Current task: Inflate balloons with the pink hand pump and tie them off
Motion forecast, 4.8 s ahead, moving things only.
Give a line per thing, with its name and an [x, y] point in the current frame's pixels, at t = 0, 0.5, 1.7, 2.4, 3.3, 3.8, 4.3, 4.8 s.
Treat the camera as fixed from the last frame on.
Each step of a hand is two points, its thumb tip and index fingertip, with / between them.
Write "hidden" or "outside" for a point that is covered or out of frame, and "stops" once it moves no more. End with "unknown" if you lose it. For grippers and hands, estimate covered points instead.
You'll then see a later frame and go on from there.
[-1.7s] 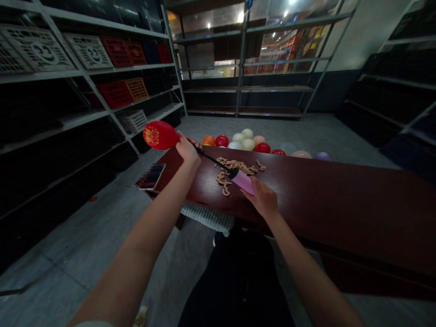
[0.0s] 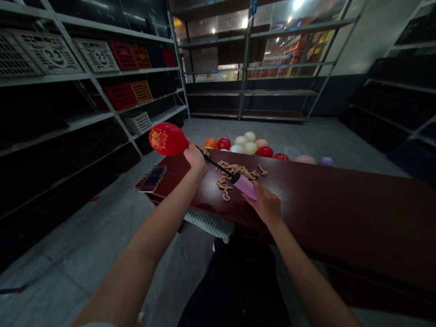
red balloon with gold print: [168, 139] [200, 146] [175, 133] [194, 145] [176, 126] [205, 138] [173, 136] [159, 136]
left hand: [185, 135]/[197, 148] [217, 147]/[226, 161] [194, 131]/[205, 146] [214, 145]/[221, 159] [195, 126]/[206, 143] [225, 142]/[232, 159] [195, 136]/[203, 151] [181, 129]/[191, 144]

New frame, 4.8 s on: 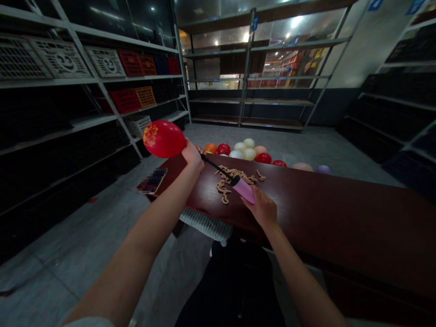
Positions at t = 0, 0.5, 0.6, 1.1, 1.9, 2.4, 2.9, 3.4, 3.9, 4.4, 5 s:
red balloon with gold print: [164, 139] [202, 151] [202, 148] [172, 145] [194, 139] [195, 145] [158, 136] [173, 125] [208, 137] [168, 141] [166, 120]
pink hand pump: [240, 185] [246, 184] [246, 184] [238, 189] [246, 184] [240, 185] [235, 188] [245, 186] [248, 183] [236, 188] [245, 185]
left hand: [184, 133]/[193, 148] [224, 150]/[230, 164] [223, 150]/[229, 164] [194, 145]/[202, 157] [216, 142]/[223, 157] [216, 153]/[222, 163] [185, 140]/[191, 150] [200, 130]/[207, 145] [231, 149]/[235, 161] [195, 149]/[198, 155] [197, 128]/[204, 140]

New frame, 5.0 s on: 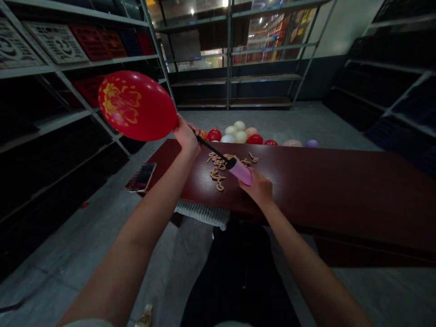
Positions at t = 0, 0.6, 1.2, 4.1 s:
red balloon with gold print: [138, 106] [188, 123] [126, 129] [144, 119]
pink hand pump: [238, 169] [238, 168] [226, 176] [224, 169]
left hand: [177, 114]/[187, 126] [216, 137]/[220, 146] [165, 135]/[168, 141] [181, 131]/[186, 139]
right hand: [241, 179]/[246, 168] [242, 177]/[246, 168] [235, 184]/[236, 172] [231, 177]/[235, 167]

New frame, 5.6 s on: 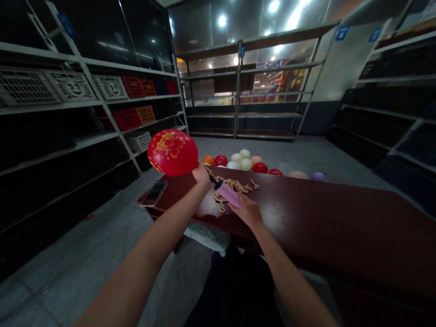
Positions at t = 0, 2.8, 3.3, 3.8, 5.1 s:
red balloon with gold print: hidden hidden [156, 154] [152, 161] [149, 161]
pink hand pump: [226, 193] [233, 189] [237, 193] [248, 193] [242, 191]
right hand: [231, 203]/[235, 193] [236, 200]/[242, 190] [246, 205]/[248, 189] [256, 204]/[257, 191] [253, 200]/[252, 186]

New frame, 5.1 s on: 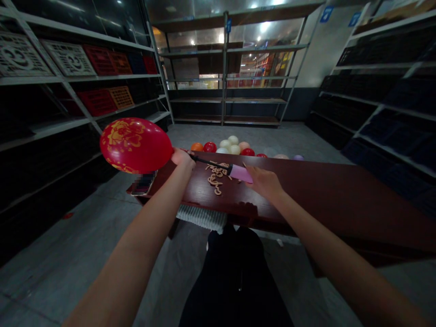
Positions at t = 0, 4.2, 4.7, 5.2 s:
red balloon with gold print: [136, 145] [147, 144] [137, 146] hidden
pink hand pump: [237, 173] [228, 168] [240, 177] [230, 173]
left hand: [176, 146]/[180, 150] [184, 142]/[191, 149] [174, 142]/[184, 150] unknown
right hand: [247, 180]/[247, 167] [233, 177]/[238, 169] unknown

